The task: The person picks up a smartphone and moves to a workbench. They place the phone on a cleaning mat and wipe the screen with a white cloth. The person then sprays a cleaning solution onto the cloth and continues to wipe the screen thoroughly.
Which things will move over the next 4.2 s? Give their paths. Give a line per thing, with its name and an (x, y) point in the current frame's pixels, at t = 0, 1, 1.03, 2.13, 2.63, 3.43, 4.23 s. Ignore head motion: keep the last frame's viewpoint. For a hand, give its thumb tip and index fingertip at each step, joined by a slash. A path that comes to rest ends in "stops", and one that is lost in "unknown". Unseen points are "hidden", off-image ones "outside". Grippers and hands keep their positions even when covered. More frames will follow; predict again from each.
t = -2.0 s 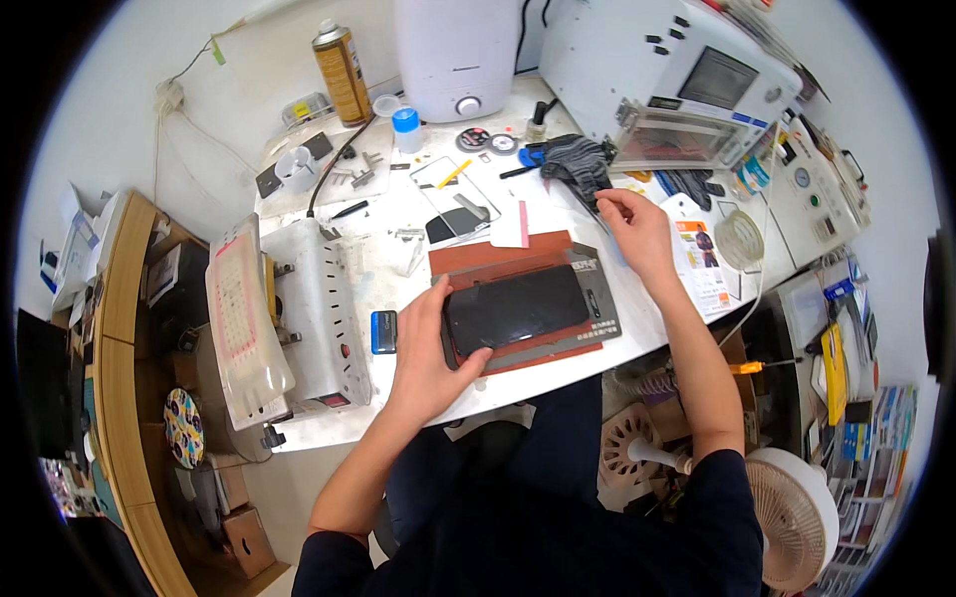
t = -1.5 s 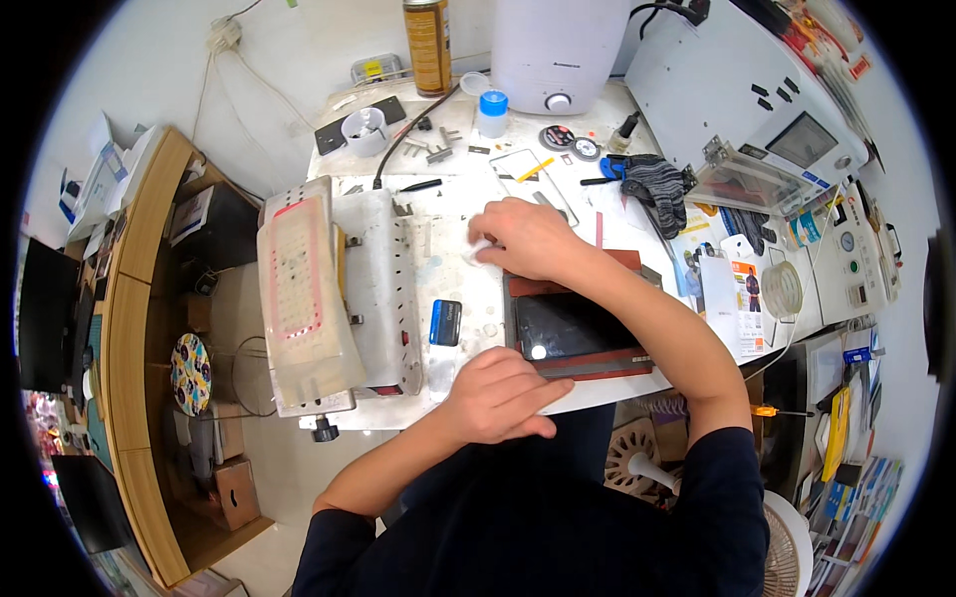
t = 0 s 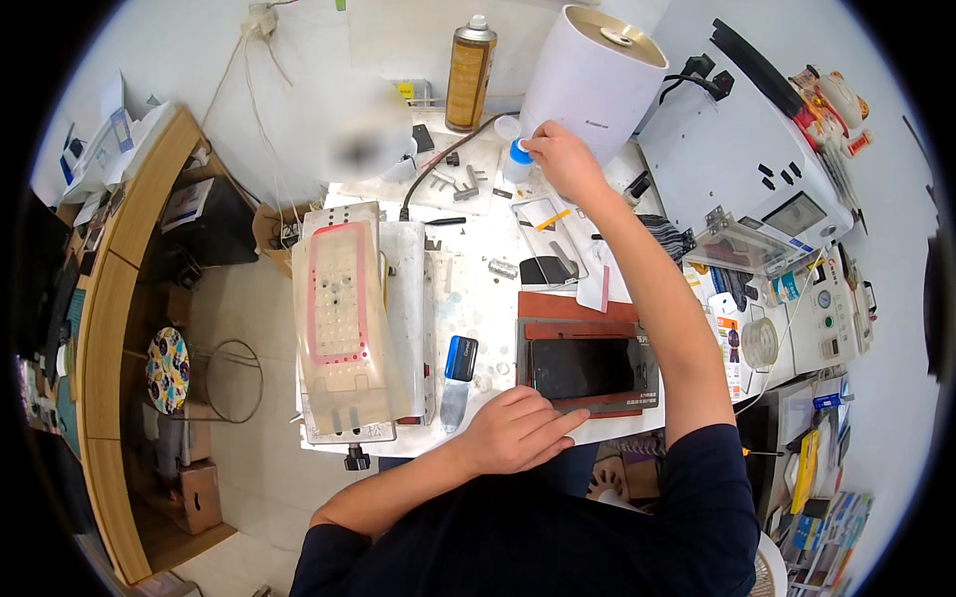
black smartphone screen: (584, 367) (589, 367) (587, 367) (584, 364) (580, 365) (596, 363) (646, 351)
red-brown phone mold with cutouts: (584, 369) (587, 365) (585, 364) (582, 364) (578, 367) (593, 367) (554, 260)
small wadded white wipe: (523, 145) (632, 381) (633, 366) (549, 370) (592, 363) (632, 334) (681, 329)
left hand: (567, 435)/(584, 408) (520, 386)/(534, 351) (520, 385)/(532, 348) (537, 402)/(523, 328) (541, 402)/(527, 323) (584, 402)/(616, 323) (557, 236)/(562, 220)
right hand: (528, 156)/(521, 147) (642, 391)/(637, 370) (641, 389)/(635, 366) (558, 397)/(552, 362) (607, 385)/(594, 360) (634, 327)/(626, 322) (681, 323)/(673, 319)

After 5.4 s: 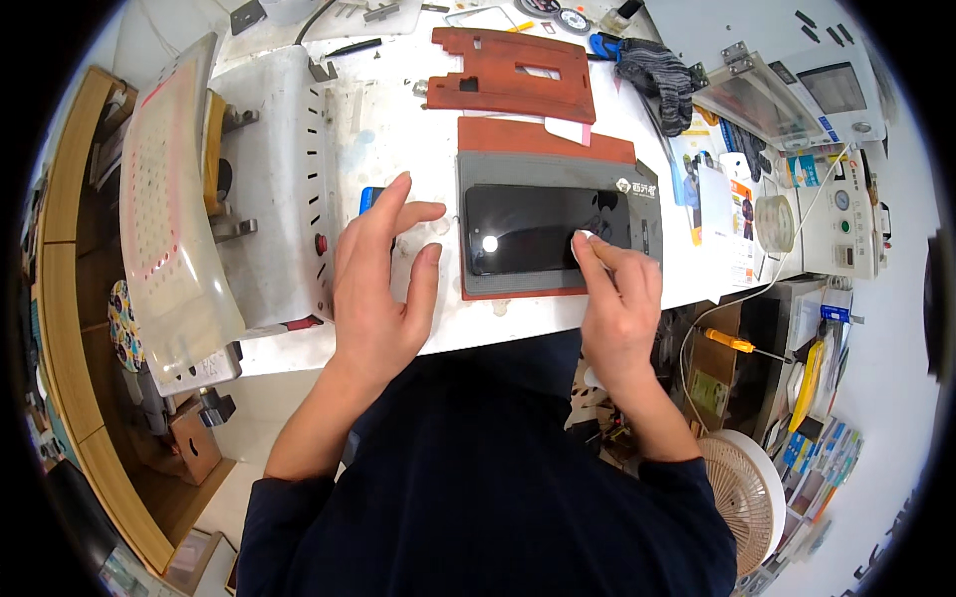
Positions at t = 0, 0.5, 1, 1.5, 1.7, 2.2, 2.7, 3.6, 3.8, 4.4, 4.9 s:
small wadded white wipe: (583, 239) (550, 242) (471, 213) (510, 211) (515, 218) (617, 196) (651, 255) (518, 240) (516, 202) (559, 206) (623, 203)
left hand: (426, 253)/(400, 180) (421, 248)/(400, 172) (419, 247)/(397, 170) (417, 250)/(396, 174) (411, 247)/(389, 174) (406, 243)/(384, 168) (410, 245)/(383, 171) (412, 247)/(374, 171) (418, 245)/(382, 169) (410, 245)/(374, 167) (408, 243)/(376, 167)
right hand: (581, 281)/(581, 242) (558, 286)/(551, 242) (495, 263)/(480, 222) (530, 258)/(514, 215) (535, 257)/(517, 219) (630, 225)/(618, 198) (653, 283)/(655, 251) (540, 278)/(526, 242) (533, 244)/(513, 206) (569, 239)/(552, 212) (630, 233)/(623, 202)

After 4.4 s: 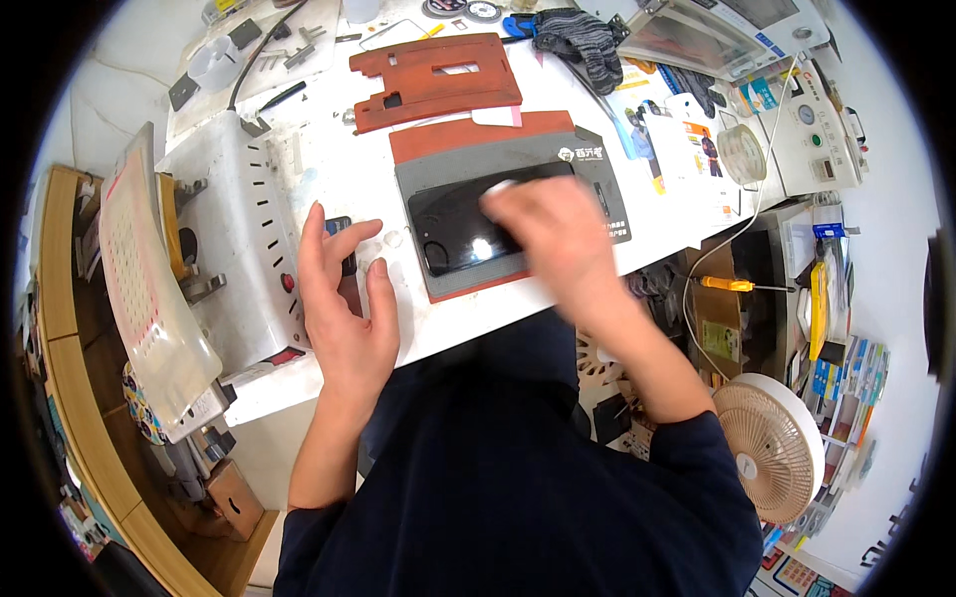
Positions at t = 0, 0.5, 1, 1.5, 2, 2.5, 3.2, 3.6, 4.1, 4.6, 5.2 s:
small wadded white wipe: (497, 193) (563, 172) (470, 250) (475, 232) (543, 158) (595, 106) stops
white cleaning cloth: hidden hidden hidden hidden (573, 82) (550, 39) (528, 144) (567, 78) (642, 4) outside outside
left hand: (369, 266)/(316, 205) (367, 265)/(318, 204) (376, 267)/(320, 206) (375, 265)/(323, 203) (376, 270)/(324, 211) (410, 233)/(365, 156) (523, 99)/(507, 30) (532, 110)/(512, 111) (403, 190)/(411, 155) (410, 321)/(412, 258) (548, 260)/(530, 153)
right hand: (521, 222)/(496, 200) (584, 200)/(567, 172) (501, 286)/(479, 250) (501, 274)/(474, 241) (588, 85)/(587, 75) (551, 26)/(554, 30) (575, 141)/(545, 139) (602, 69)/(548, 52) (646, 7)/outside (629, 13)/outside outside

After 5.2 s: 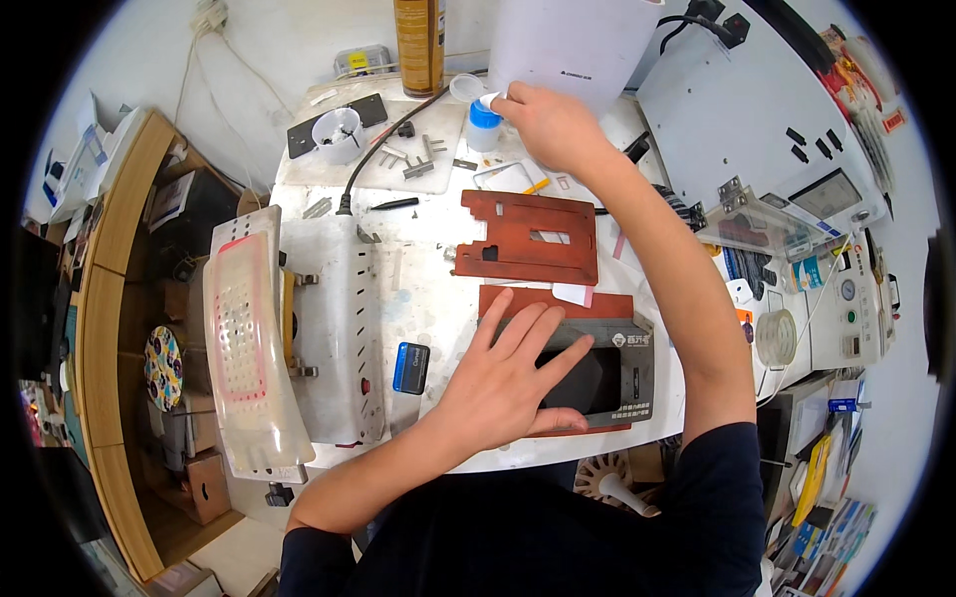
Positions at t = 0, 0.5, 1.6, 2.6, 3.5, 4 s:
white cleaning cloth: (491, 101) (512, 97) (635, 339) (613, 398) (527, 414) (557, 367)
left hand: (577, 427)/(590, 339) (556, 421)/(549, 318) (481, 300)/(472, 287) (439, 404)/(441, 393) (437, 500)/(438, 475) (429, 505)/(433, 478)
right hand: (528, 119)/(495, 106) (523, 111)/(509, 107) (652, 352)/(641, 343) (626, 428)/(611, 399) (533, 451)/(525, 436) (554, 411)/(553, 387)

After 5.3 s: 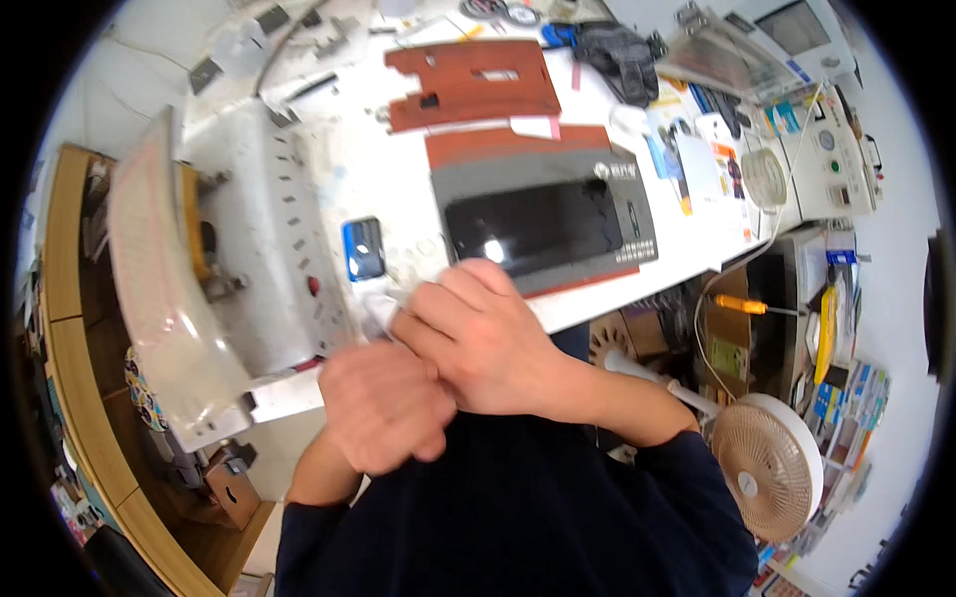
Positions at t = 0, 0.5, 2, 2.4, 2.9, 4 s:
white cleaning cloth: (382, 310) outside outside outside outside (596, 173)
right hand: (426, 354)/(404, 335) outside outside outside outside (635, 198)/(603, 176)

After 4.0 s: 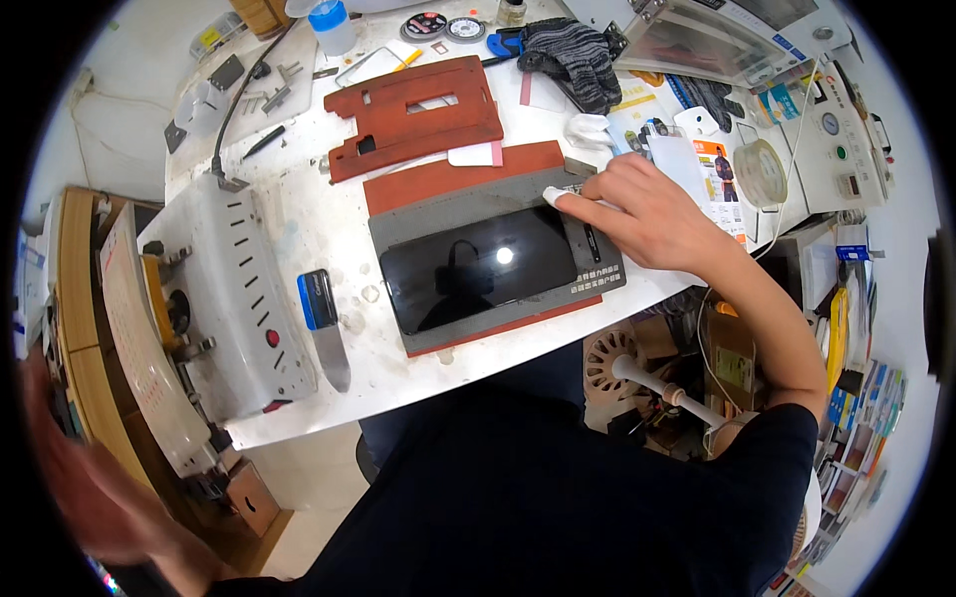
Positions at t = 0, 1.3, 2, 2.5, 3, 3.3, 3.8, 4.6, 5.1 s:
white cleaning cloth: (557, 197) (370, 393) (492, 267) (415, 281) (371, 295) (539, 218) (563, 237) (623, 231) (553, 218)
right hand: (605, 219)/(562, 201) (409, 421)/(370, 379) (500, 331)/(490, 267) (430, 351)/(417, 286) (389, 354)/(373, 295) (531, 272)/(543, 222) (564, 296)/(567, 236) (638, 283)/(623, 231) (607, 268)/(560, 220)

